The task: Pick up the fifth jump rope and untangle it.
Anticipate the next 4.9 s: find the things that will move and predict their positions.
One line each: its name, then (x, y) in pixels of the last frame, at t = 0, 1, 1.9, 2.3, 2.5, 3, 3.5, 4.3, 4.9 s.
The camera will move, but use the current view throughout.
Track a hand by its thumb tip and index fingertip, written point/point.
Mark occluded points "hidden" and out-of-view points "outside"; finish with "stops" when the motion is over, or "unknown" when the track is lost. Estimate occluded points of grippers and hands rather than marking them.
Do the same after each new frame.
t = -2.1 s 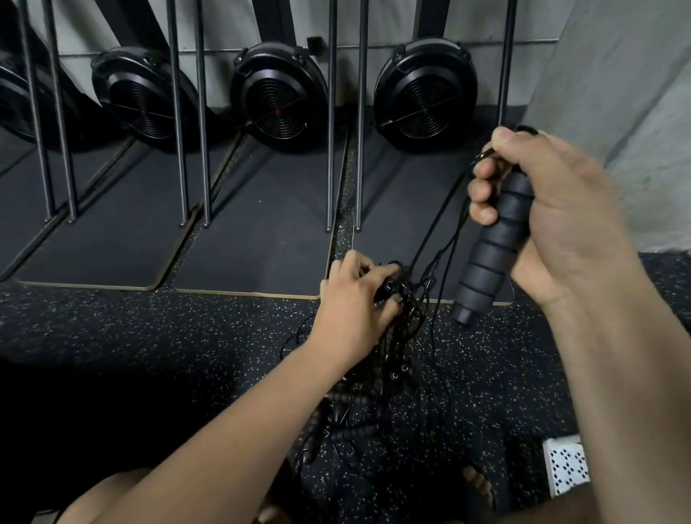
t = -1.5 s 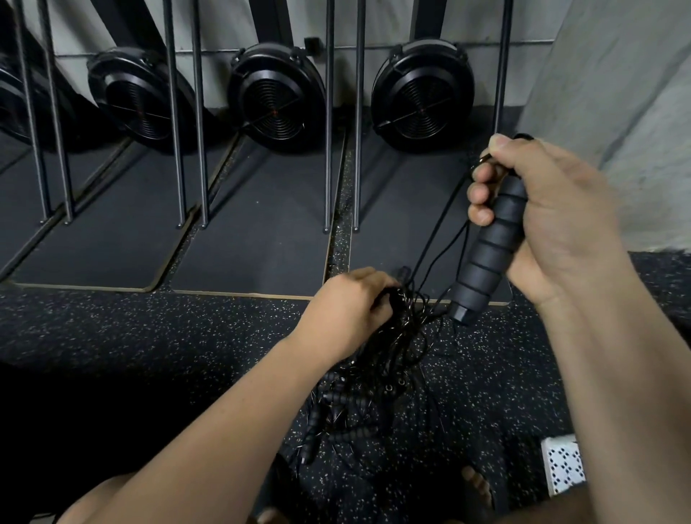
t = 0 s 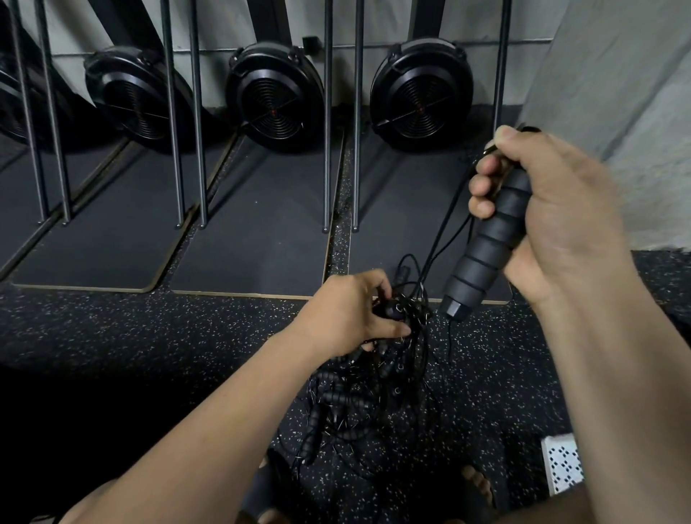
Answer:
black jump rope with foam handles: (486, 246) (470, 257) (484, 246) (497, 239) (499, 240) (490, 246) (474, 250) (468, 260) (460, 276)
left hand: (409, 329)/(387, 304) (420, 322)/(406, 298) (405, 306)/(401, 299) (404, 316)/(407, 306) (435, 320)/(406, 312) (412, 319)/(399, 313) (426, 341)/(394, 324) (404, 291)/(379, 288) (362, 265)/(343, 266)
right hand: (491, 141)/(499, 151) (456, 153)/(464, 170) (479, 138)/(485, 152) (501, 134)/(512, 146) (509, 137)/(521, 150) (499, 142)/(508, 156) (477, 142)/(485, 155) (465, 149)/(456, 175) (444, 184)/(441, 211)

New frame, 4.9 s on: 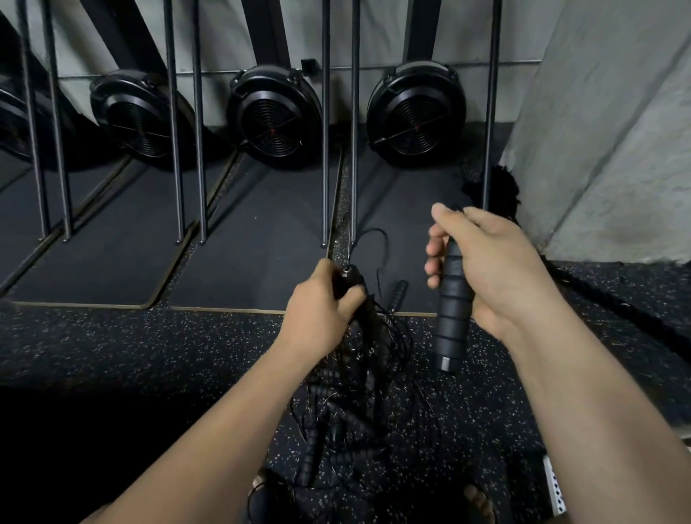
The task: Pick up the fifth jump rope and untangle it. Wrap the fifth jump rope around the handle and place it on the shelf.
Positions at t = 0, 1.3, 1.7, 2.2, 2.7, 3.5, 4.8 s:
black jump rope with foam handles: (453, 294) (359, 291) (359, 288) (362, 297) (375, 289) (364, 268) (376, 260)
left hand: (359, 283)/(340, 284) (347, 240)/(345, 273) (336, 228)/(330, 267) (343, 234)/(339, 274) (355, 242)/(362, 271) (342, 237)/(359, 254) (365, 276)/(363, 310)
right hand: (435, 207)/(434, 232) (373, 288)/(377, 287) (385, 297)/(382, 304) (386, 285)/(384, 254) (383, 252)/(383, 244) (348, 276)/(364, 242) (365, 287)/(373, 258)

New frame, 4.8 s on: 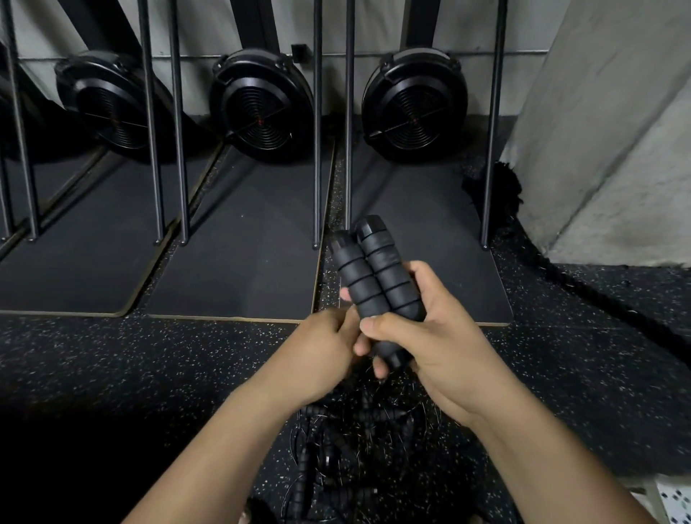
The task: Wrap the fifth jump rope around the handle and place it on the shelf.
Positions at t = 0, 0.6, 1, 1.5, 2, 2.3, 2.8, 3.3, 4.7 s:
black jump rope with foam handles: (380, 290) (400, 298) (353, 415) (417, 265) (386, 354) (368, 414) (422, 251) (395, 321) (383, 334)
left hand: (366, 307)/(364, 353) (360, 312)/(328, 346) (351, 299)/(303, 329) (379, 308)/(368, 346) (358, 314)/(328, 348) (372, 313)/(350, 356) (377, 301)/(379, 342) (376, 324)/(349, 350) (359, 299)/(346, 331)
right hand: (367, 327)/(377, 288) (413, 340)/(408, 297) (405, 468)/(347, 402) (397, 304)/(427, 257) (401, 399)/(387, 351) (409, 459)/(367, 391) (415, 293)/(413, 260) (402, 363)/(416, 316) (391, 372)/(401, 329)

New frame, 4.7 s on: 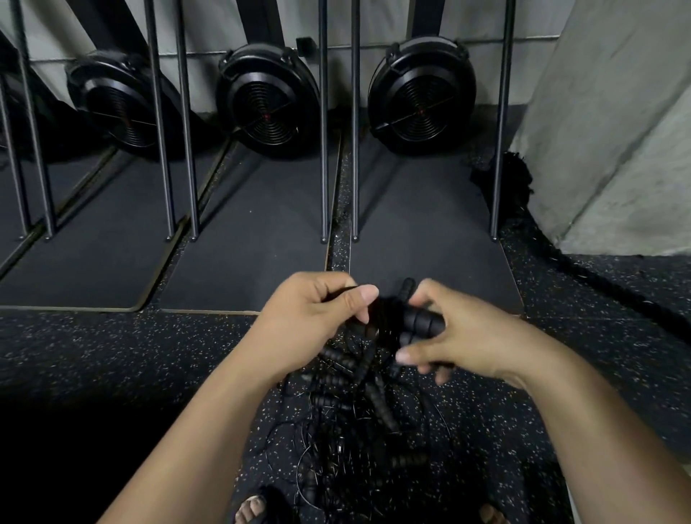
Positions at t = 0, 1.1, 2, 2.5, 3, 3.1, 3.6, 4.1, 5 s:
black jump rope with foam handles: (394, 322) (432, 250) (374, 305) (422, 245) (381, 355) (375, 373) (364, 301) (374, 257) (430, 243)
left hand: (370, 287)/(358, 319) (412, 318)/(405, 352) (335, 318)/(340, 328) (397, 314)/(397, 335) (376, 329)/(360, 334) (373, 334)/(357, 334) (346, 316)/(338, 335) (372, 295)/(376, 318) (385, 287)/(402, 302)
right hand: (402, 360)/(412, 318) (424, 283)/(460, 255) (421, 334)/(418, 293) (432, 271)/(460, 248) (406, 374)/(404, 335) (406, 391)/(402, 350) (409, 329)/(405, 290) (383, 290)/(412, 261) (408, 268)/(426, 242)

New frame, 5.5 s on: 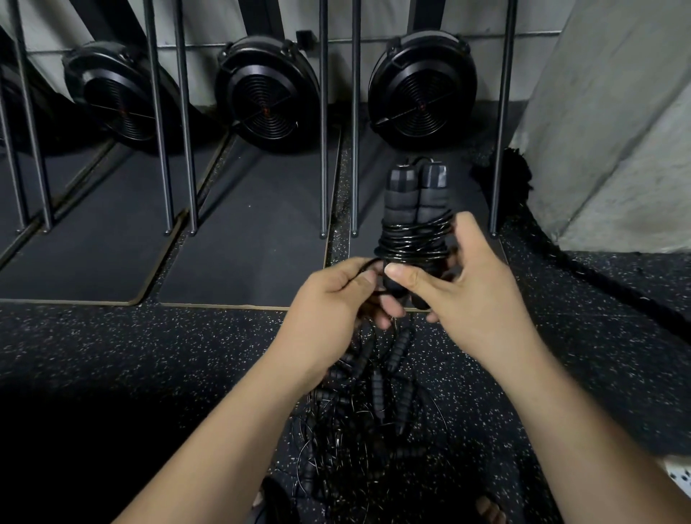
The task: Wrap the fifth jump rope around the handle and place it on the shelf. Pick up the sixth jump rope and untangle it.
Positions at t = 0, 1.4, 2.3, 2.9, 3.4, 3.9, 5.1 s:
black jump rope with foam handles: (415, 236) (389, 274) (452, 255) hidden hidden outside outside
left hand: (367, 274)/(392, 276) (349, 264)/(382, 270) (421, 235)/(426, 227) unknown
right hand: (392, 266)/(425, 246) (378, 302)/(382, 282) (423, 295)/(461, 238) outside outside outside outside

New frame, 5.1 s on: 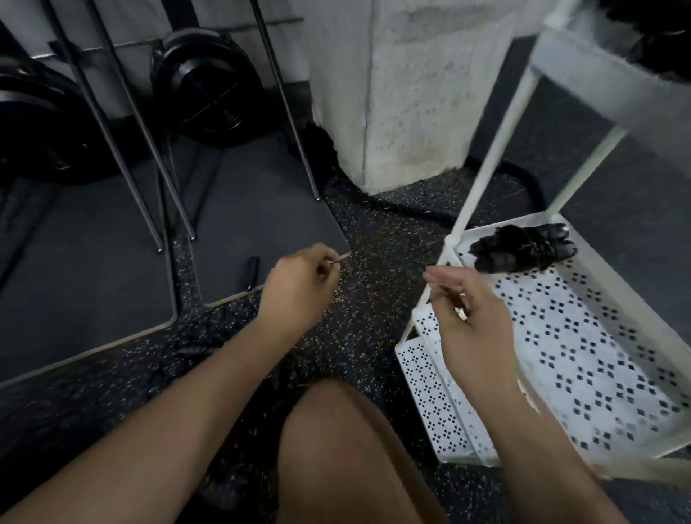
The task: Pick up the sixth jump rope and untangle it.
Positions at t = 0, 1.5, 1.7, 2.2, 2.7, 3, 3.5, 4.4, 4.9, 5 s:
black jump rope with foam handles: hidden (287, 397) (287, 399) (278, 391) (227, 318) (187, 279) (123, 199) (99, 278) (122, 205) (137, 190)
left hand: (335, 262)/(337, 260) (271, 410)/(274, 398) (282, 411)/(279, 398) (281, 403)/(281, 384) (226, 340)/(219, 354) (192, 334)/(195, 344) (167, 337)/(175, 351) (46, 249)/(62, 246) (148, 309)/(145, 302) (146, 307)/(147, 304)
right hand: (438, 291)/(430, 271) (300, 403)/(294, 395) (300, 404)/(294, 391) (289, 393)/(291, 381) (245, 322)/(256, 313) (211, 291)/(229, 281) (133, 228)/(176, 216) (113, 306)/(115, 298) (99, 229)/(98, 228) (102, 211)/(101, 213)

